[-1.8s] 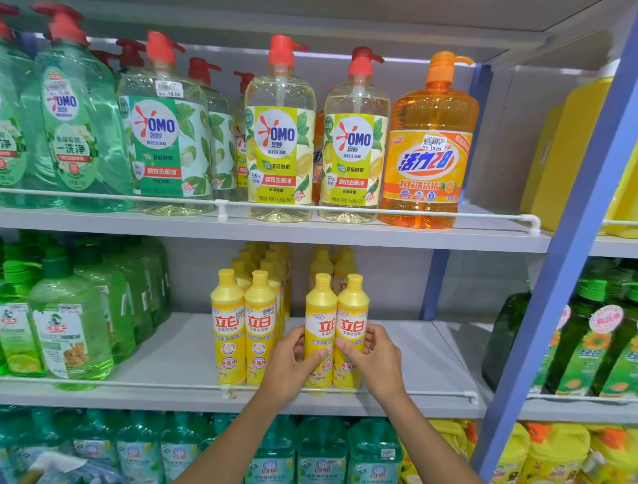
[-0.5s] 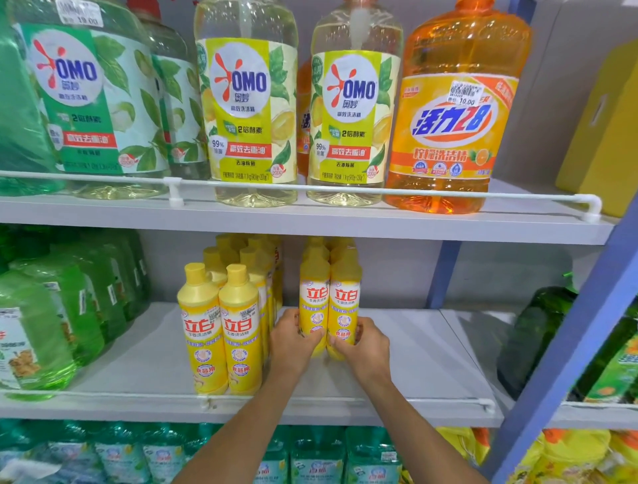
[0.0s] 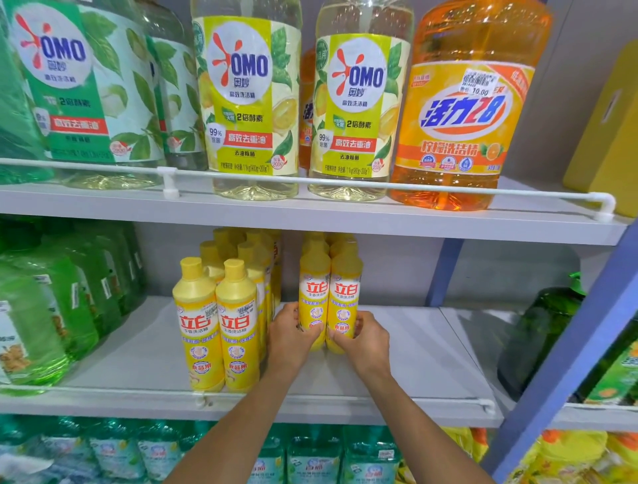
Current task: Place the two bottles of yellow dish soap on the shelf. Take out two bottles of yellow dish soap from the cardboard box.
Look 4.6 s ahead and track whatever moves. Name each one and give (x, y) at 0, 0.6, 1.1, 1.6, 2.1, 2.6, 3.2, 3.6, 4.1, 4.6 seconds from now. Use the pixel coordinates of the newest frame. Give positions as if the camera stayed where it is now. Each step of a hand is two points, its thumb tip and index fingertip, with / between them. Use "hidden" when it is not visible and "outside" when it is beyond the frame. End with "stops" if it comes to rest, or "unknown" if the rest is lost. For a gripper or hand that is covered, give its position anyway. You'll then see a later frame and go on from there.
left hand: (325, 324)/(307, 307) (326, 324)/(306, 306) (322, 347)/(308, 325) (320, 449)/(300, 383) outside outside outside outside outside outside
right hand: (327, 328)/(348, 315) (326, 328)/(347, 315) (340, 343)/(358, 323) (339, 432)/(360, 376) outside outside outside outside outside outside

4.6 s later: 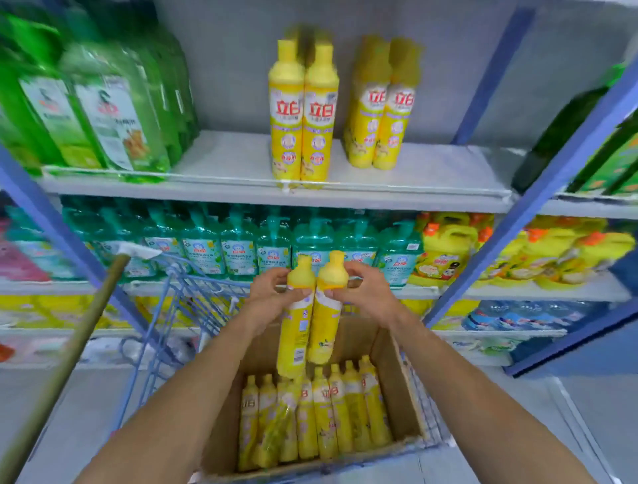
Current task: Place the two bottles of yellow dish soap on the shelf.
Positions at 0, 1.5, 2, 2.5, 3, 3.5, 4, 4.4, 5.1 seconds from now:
yellow dish soap bottle: (296, 317) (401, 102) (400, 102) (400, 106) (394, 112) (391, 102) (392, 101) (394, 98) (396, 96)
yellow dish soap bottle: (327, 307) (423, 112) (423, 112) (424, 112) (423, 114) (417, 106) (418, 105) (420, 103) (422, 100)
left hand: (309, 292)/(298, 277) (393, 128)/(381, 105) (393, 147)/(378, 121) (387, 159)/(374, 133) (381, 174)/(368, 151) (385, 162)/(364, 147) (379, 160)/(363, 141) (380, 154)/(362, 138) (380, 153)/(362, 138)
right hand: (326, 293)/(336, 271) (409, 128)/(415, 102) (395, 148)/(409, 129) (398, 158)/(411, 138) (392, 168)/(407, 150) (386, 158)/(403, 145) (387, 153)/(404, 139) stops

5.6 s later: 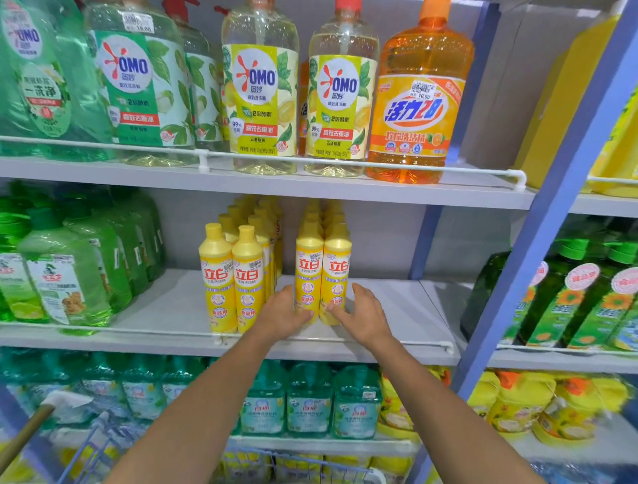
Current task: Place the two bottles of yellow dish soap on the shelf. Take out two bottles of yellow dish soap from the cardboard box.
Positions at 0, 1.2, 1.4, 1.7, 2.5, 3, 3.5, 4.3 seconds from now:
yellow dish soap bottle: (308, 272) (270, 304) (270, 304) (270, 304) (270, 304) (270, 304) (270, 304) hidden
yellow dish soap bottle: (335, 273) (303, 303) (303, 303) (303, 303) (303, 303) (303, 303) (303, 303) hidden
yellow dish soap bottle: hidden outside outside outside outside outside outside (276, 312)
yellow dish soap bottle: hidden outside outside outside outside outside (253, 473) (322, 302)
left hand: (312, 313)/(299, 299) outside outside outside outside outside outside/(200, 450) (298, 311)/(277, 276)
right hand: (327, 305)/(344, 293) outside outside outside outside outside (233, 481)/(261, 435) (309, 305)/(339, 267)

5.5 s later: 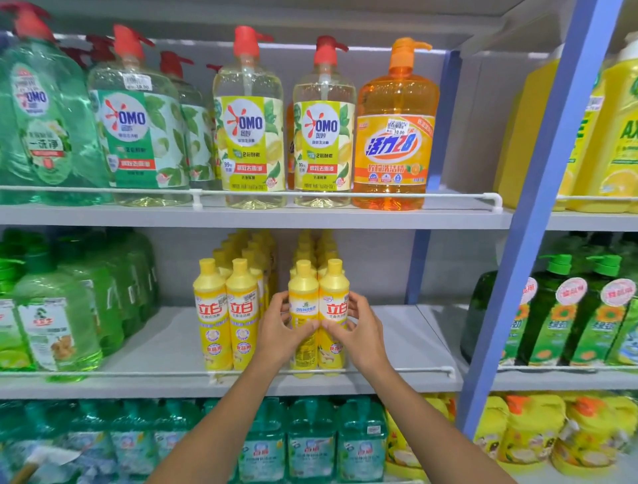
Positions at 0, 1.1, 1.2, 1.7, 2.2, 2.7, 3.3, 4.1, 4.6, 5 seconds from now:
left hand: (318, 327)/(299, 301) (315, 341)/(301, 316) (310, 344)/(302, 317) (310, 346)/(300, 321) (308, 349)/(296, 328) (310, 350)/(295, 331) (310, 346)/(296, 325) (305, 357)/(279, 331) outside/(212, 456) outside
right hand: (322, 325)/(342, 297) (325, 344)/(340, 323) (326, 343)/(339, 324) (326, 344)/(340, 325) (324, 347)/(340, 324) (322, 345)/(340, 325) (323, 345)/(339, 325) (329, 347)/(350, 325) outside/(271, 444) outside

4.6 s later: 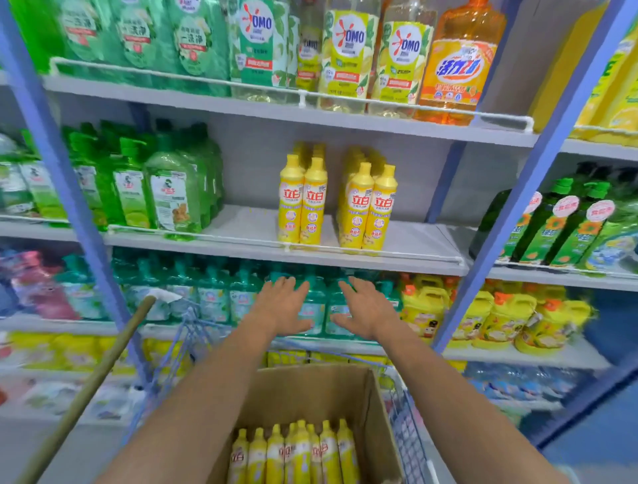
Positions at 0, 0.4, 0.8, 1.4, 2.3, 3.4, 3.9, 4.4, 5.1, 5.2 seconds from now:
yellow dish soap bottle: (256, 459) (256, 459) (256, 459) (255, 472) (260, 465) (377, 225) (426, 202) (422, 209) (415, 214) (416, 214)
yellow dish soap bottle: (348, 452) (348, 452) (348, 452) (348, 464) (344, 450) (405, 235) (449, 207) (442, 209) (436, 215) (436, 216)
left hand: (311, 325)/(302, 284) (259, 418)/(247, 381) (264, 460)/(249, 434) (262, 439)/(253, 434) (274, 439)/(270, 431) (393, 187)/(381, 192) (437, 165)/(425, 173) (430, 178)/(424, 182) (423, 235)/(406, 217) (425, 234)/(407, 219)
right hand: (328, 317)/(340, 282) (296, 399)/(310, 367) (310, 442)/(322, 419) (331, 440)/(342, 429) (336, 443)/(339, 425) (410, 220)/(412, 202) (448, 193)/(449, 176) (438, 194)/(441, 181) (430, 231)/(434, 219) (430, 232)/(435, 219)

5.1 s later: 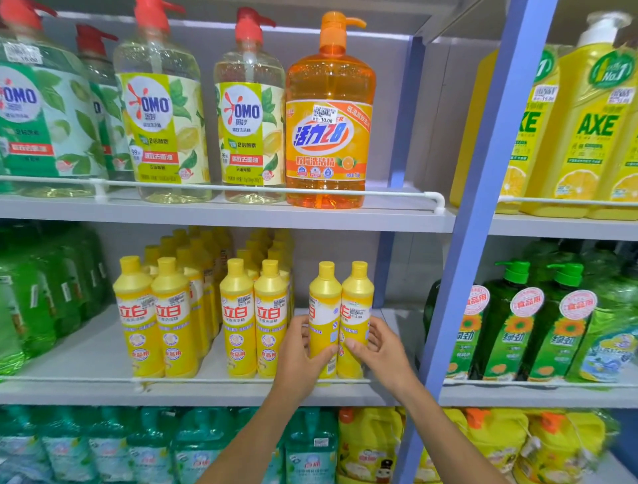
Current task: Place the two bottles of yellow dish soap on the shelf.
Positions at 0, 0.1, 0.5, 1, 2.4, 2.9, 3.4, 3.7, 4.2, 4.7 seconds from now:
yellow dish soap bottle: (324, 319) (325, 320) (327, 319) (328, 319) (326, 289) (324, 273) stops
yellow dish soap bottle: (354, 319) (355, 319) (358, 320) (361, 321) (352, 289) (348, 273) stops
left hand: (336, 350)/(315, 323) (340, 348)/(316, 326) (346, 350)/(325, 326) (334, 361)/(323, 334) (338, 323)/(323, 310) (333, 311)/(317, 304) (330, 301)/(319, 299) (333, 305)/(318, 301) (334, 306)/(319, 301) (341, 343)/(328, 316)
right hand: (347, 345)/(355, 321) (346, 344)/(357, 321) (348, 343)/(360, 322) (354, 337)/(368, 317) (337, 325)/(353, 317) (338, 308)/(352, 309) (336, 304)/(349, 303) (333, 308)/(350, 305) (332, 310)/(349, 304) (349, 338)/(362, 313)

